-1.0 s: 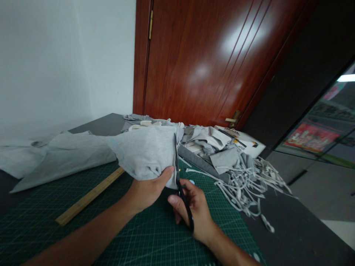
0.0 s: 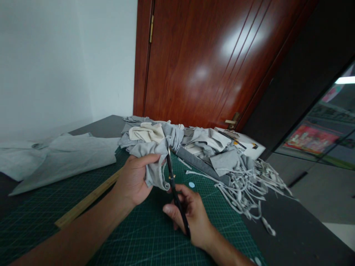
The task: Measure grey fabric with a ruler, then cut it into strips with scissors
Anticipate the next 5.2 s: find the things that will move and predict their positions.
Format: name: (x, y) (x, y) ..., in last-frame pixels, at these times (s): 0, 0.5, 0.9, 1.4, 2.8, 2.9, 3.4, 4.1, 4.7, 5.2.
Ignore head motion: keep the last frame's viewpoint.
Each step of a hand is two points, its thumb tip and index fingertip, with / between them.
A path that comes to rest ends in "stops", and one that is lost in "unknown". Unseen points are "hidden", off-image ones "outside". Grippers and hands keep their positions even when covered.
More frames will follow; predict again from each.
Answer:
black-handled scissors: (173, 187) (172, 188) (174, 188) (177, 185) (180, 182) stops
small grey fabric piece: (153, 161) (150, 150) (150, 150) (152, 150) (156, 153) stops
left hand: (164, 154)/(161, 139) (164, 150)/(156, 133) (170, 156)/(156, 138) (169, 158)/(155, 142) (172, 165)/(160, 155) (173, 166)/(160, 154) (172, 166)/(158, 154) stops
right hand: (157, 214)/(165, 196) (156, 218)/(164, 198) (160, 227)/(165, 198) (169, 216)/(168, 194) (182, 210)/(172, 194) (183, 210)/(172, 195) (180, 205)/(172, 195) (177, 202)/(174, 198) (182, 204)/(173, 196) (180, 200)/(173, 197)

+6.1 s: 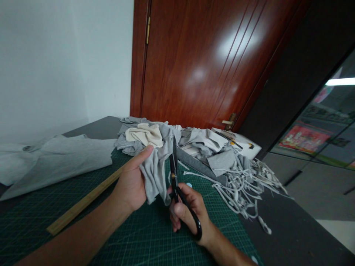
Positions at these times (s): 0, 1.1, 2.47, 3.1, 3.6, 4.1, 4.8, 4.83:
small grey fabric piece: hidden (152, 166) (142, 155) stops
right hand: (173, 209)/(168, 197) (170, 217)/(164, 202) (165, 226)/(163, 199) (168, 224)/(164, 199) (168, 218)/(163, 197) (165, 214)/(163, 197) (160, 215)/(163, 198) (160, 216)/(163, 198)

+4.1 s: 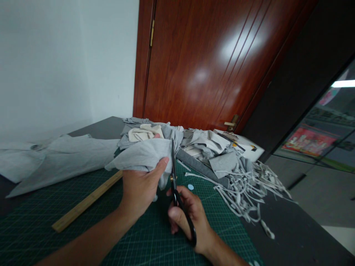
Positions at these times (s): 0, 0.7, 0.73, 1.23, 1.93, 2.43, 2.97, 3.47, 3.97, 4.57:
small grey fabric piece: (144, 157) (145, 157) (145, 157) (151, 167) (152, 166) (153, 169) (153, 170) (154, 171) (154, 170) (145, 161)
right hand: (167, 214)/(165, 198) (163, 215)/(165, 198) (163, 216)/(165, 198) (160, 225)/(162, 201) (157, 231)/(161, 204) (165, 231)/(164, 202) (166, 226)/(164, 202) (165, 226)/(164, 201) (168, 227)/(164, 201) (173, 225)/(165, 200)

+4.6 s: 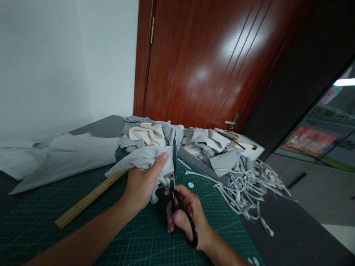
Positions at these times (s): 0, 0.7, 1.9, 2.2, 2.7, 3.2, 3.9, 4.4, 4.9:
black-handled scissors: (172, 185) (173, 185) (174, 185) (175, 184) (196, 167) (191, 168) (205, 163) (195, 166) (194, 167)
small grey fabric piece: (145, 159) (145, 159) (146, 160) (146, 160) (166, 173) (171, 190) (173, 183) (165, 195) (167, 193)
left hand: (169, 153)/(164, 150) (168, 153)/(163, 148) (161, 151)/(161, 153) (163, 152)/(161, 153) (185, 179)/(186, 175) (183, 203)/(183, 170) (168, 158)/(169, 160) (185, 182)/(180, 175) unknown
right hand: (173, 221)/(165, 197) (169, 217)/(166, 197) (159, 213)/(166, 197) (160, 210)/(167, 196) (193, 174)/(187, 176) (181, 186)/(183, 178) (193, 179)/(198, 169) (178, 194)/(187, 174) (187, 178)/(188, 179)

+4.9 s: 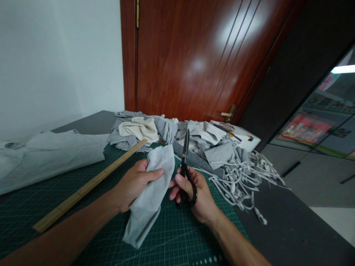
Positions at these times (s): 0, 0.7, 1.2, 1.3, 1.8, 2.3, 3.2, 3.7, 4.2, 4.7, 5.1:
black-handled scissors: (184, 163) (189, 164) (191, 164) (191, 164) (191, 165) (182, 165) (159, 184) stops
small grey fabric piece: (154, 191) (156, 188) (157, 197) (156, 197) (156, 206) (144, 189) (122, 158) (121, 158) (118, 156) stops
right hand: (175, 175)/(178, 175) (172, 179)/(182, 172) (171, 187)/(184, 170) (171, 186)/(185, 170) (171, 183)/(185, 170) (178, 180)/(174, 174) (162, 218)/(153, 197) (155, 218)/(155, 200) (151, 227)/(155, 201) stops

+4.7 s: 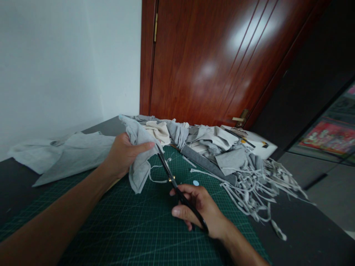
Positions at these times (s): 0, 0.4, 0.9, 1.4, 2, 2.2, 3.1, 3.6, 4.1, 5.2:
small grey fabric piece: (140, 156) (140, 156) (140, 157) (139, 156) (139, 157) (139, 157) (140, 158) (141, 158) (141, 158) (139, 165)
left hand: (159, 146)/(152, 141) (159, 146)/(152, 140) (159, 147)/(154, 140) (157, 139)/(154, 138) (157, 141)/(152, 137) (157, 140)/(152, 137) (160, 143)/(154, 141) (161, 143)/(154, 142) (160, 142)/(153, 139) (161, 155)/(156, 140)

